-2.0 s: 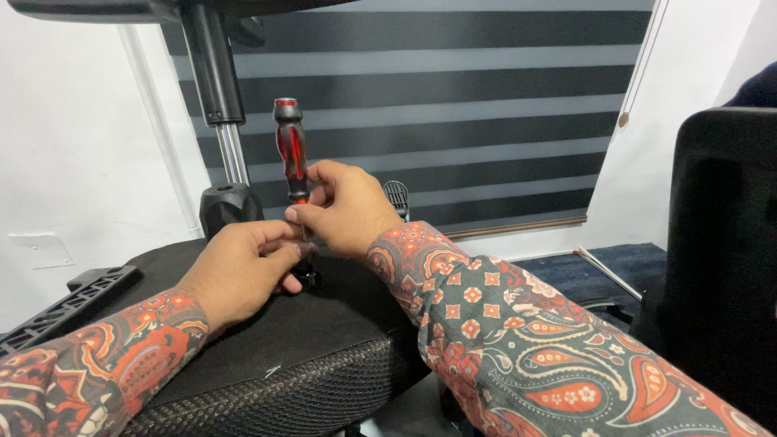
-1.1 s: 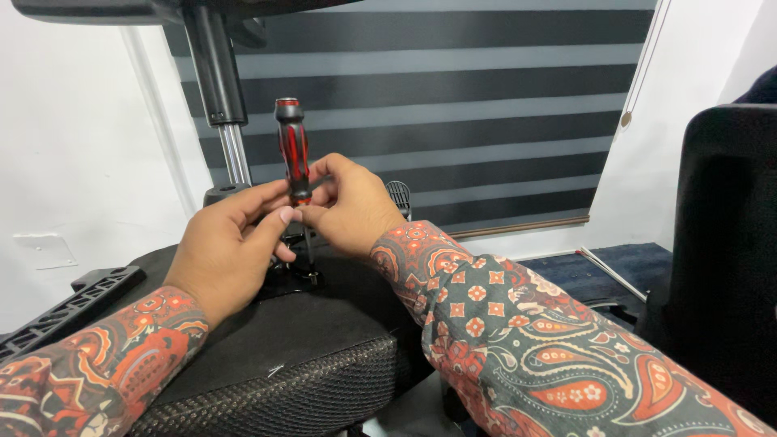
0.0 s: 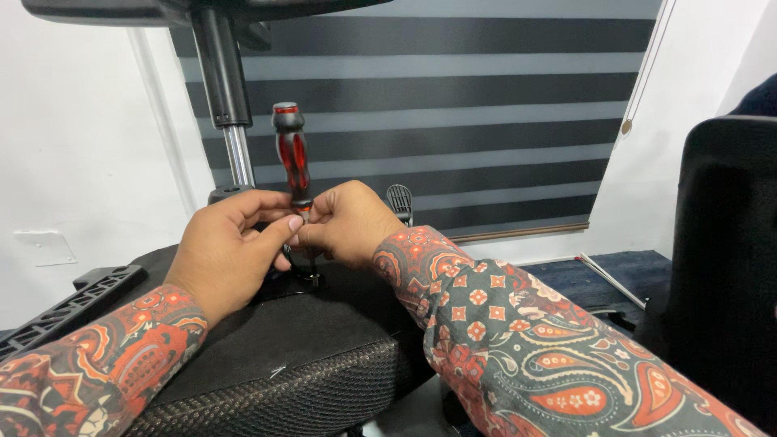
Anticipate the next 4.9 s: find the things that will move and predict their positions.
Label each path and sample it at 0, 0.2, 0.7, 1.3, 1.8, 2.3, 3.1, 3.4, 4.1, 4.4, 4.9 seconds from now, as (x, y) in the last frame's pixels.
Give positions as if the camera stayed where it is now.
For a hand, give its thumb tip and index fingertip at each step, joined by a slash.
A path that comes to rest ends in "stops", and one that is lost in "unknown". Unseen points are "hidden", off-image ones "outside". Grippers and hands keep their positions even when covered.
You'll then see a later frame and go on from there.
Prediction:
red and black screwdriver: (297, 181) (298, 180) (304, 178) (359, 158) (344, 170) (333, 197) (310, 233) (310, 231) (312, 230) (310, 228) (317, 231)
left hand: (294, 223)/(295, 208) (295, 224)/(296, 212) (297, 233)/(304, 220) (315, 278)/(325, 263) (312, 282)/(299, 279) (303, 285)/(316, 271) (298, 248)/(282, 270) (226, 199)/(224, 223) (261, 212)/(243, 220) stops
right hand: (292, 234)/(303, 242) (292, 231)/(304, 247) (298, 231)/(310, 225) (334, 196)/(342, 177) (335, 197)/(334, 200) (328, 230)/(339, 234) (314, 280)/(336, 251) (312, 281)/(333, 260) (312, 280)/(325, 256) (306, 272)/(323, 254) (319, 270)/(336, 256)

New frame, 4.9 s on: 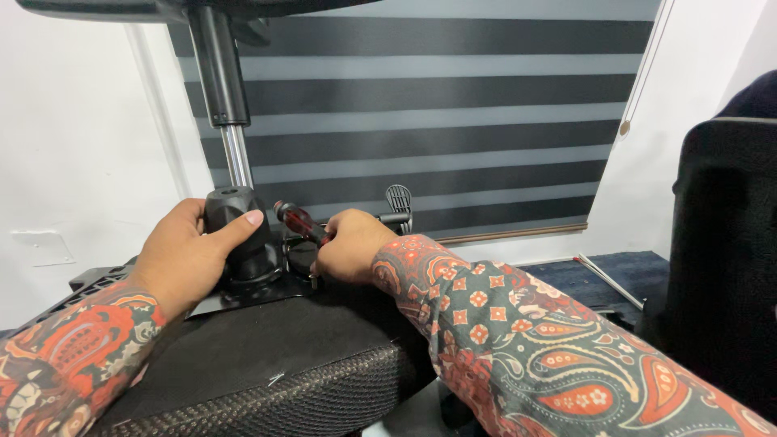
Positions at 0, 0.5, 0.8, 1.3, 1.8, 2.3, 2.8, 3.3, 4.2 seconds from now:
red and black screwdriver: (313, 232) (310, 246) (315, 256) (314, 254) (307, 250) (308, 248) (307, 241) stops
small dark screw: (314, 282) (313, 295) (312, 305) (311, 302) hidden hidden hidden hidden hidden
left hand: (255, 216)/(236, 222) (245, 226)/(231, 229) (237, 246)/(223, 238) (239, 243)/(223, 237) (236, 247)/(224, 229) (234, 240)/(233, 232) (239, 247)/(227, 231) (229, 223)/(182, 195) (287, 302)/(295, 287)
right hand: (315, 271)/(332, 258) (309, 286)/(322, 269) (314, 299)/(324, 288) (313, 292)/(321, 282) (297, 288)/(329, 279) (300, 295)/(332, 277) (305, 293)/(311, 275) (304, 288)/(317, 276) (303, 291)/(331, 268)

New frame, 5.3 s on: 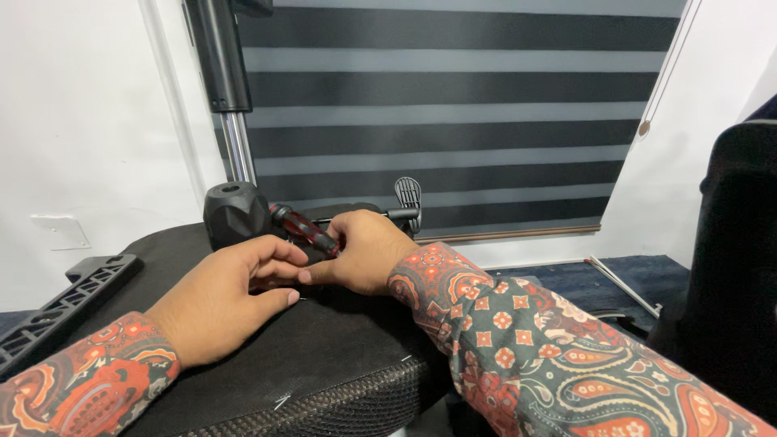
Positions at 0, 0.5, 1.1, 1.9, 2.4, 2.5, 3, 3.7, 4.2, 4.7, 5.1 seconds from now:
red and black screwdriver: (317, 238) (317, 235) (334, 188) (350, 170) (333, 175) (329, 173) (305, 176) (313, 175) (317, 175) (309, 176) (309, 177)
left hand: (298, 293)/(306, 266) (296, 291)/(304, 268) (303, 302)/(323, 254) (306, 292)/(315, 251) (309, 293)/(320, 262) (308, 293)/(319, 267) (304, 287)/(318, 253) (300, 295)/(313, 258) stops
right hand: (310, 282)/(339, 265) (315, 284)/(330, 262) (319, 207)/(329, 221) (321, 172)/(328, 191) (306, 186)/(320, 202) (292, 187)/(316, 196) (296, 219)/(302, 203) (303, 229)/(311, 232) stops

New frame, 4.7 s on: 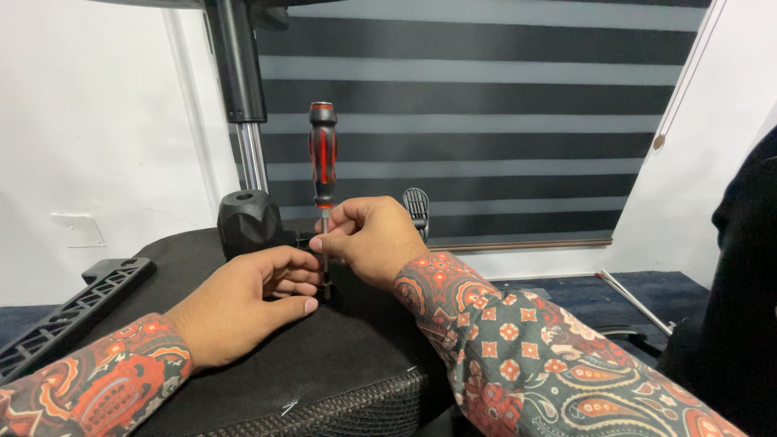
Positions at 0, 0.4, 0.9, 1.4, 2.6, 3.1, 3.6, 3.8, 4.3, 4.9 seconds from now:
right hand: (316, 241)/(323, 236) (317, 241)/(324, 232) (324, 233)/(316, 217) (305, 237)/(313, 240) (316, 227)/(318, 238) (316, 232)/(330, 241) (318, 230)/(317, 238) (315, 230)/(317, 242) (312, 232)/(316, 244) (319, 224)/(319, 237)

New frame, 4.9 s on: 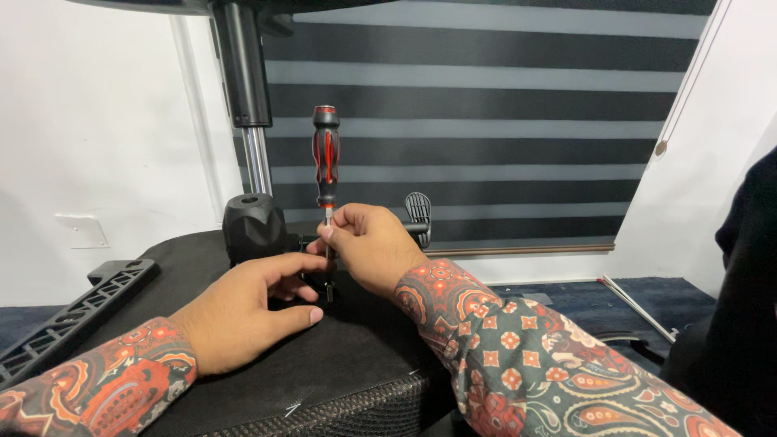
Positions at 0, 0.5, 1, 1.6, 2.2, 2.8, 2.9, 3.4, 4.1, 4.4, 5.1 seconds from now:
red and black screwdriver: (327, 186) (324, 183) (326, 182) (313, 183) (320, 183) (322, 180) (333, 180) (325, 181) (322, 177) (342, 179) (318, 182)
left hand: (321, 315)/(328, 268) (323, 313)/(327, 267) (323, 315)/(332, 268) (321, 311)/(329, 274) (322, 313)/(330, 275) (324, 315)/(335, 283) (322, 314)/(333, 276) (325, 316)/(330, 271) (324, 314)/(333, 278) (323, 316)/(334, 279) (321, 319)/(333, 286)

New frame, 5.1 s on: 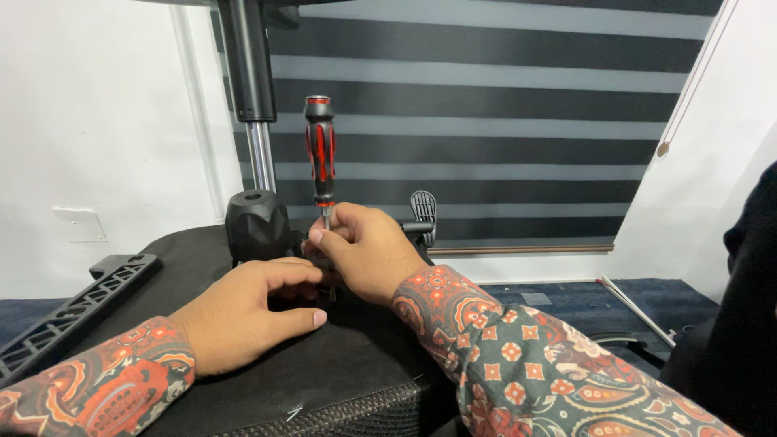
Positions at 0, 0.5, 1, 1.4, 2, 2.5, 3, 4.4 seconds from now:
left hand: (324, 318)/(336, 286) (326, 319)/(336, 284) (324, 321)/(333, 285) (327, 321)/(335, 281) (324, 318)/(335, 285) (326, 320)/(337, 284) (327, 317)/(343, 283) (335, 279)/(329, 286)
right hand: (315, 235)/(315, 238) (322, 239)/(322, 233) (320, 241)/(321, 240) (325, 238)/(325, 240) (320, 233)/(333, 241) (323, 240)/(319, 236) (325, 237)/(332, 240) (326, 236)/(331, 236)

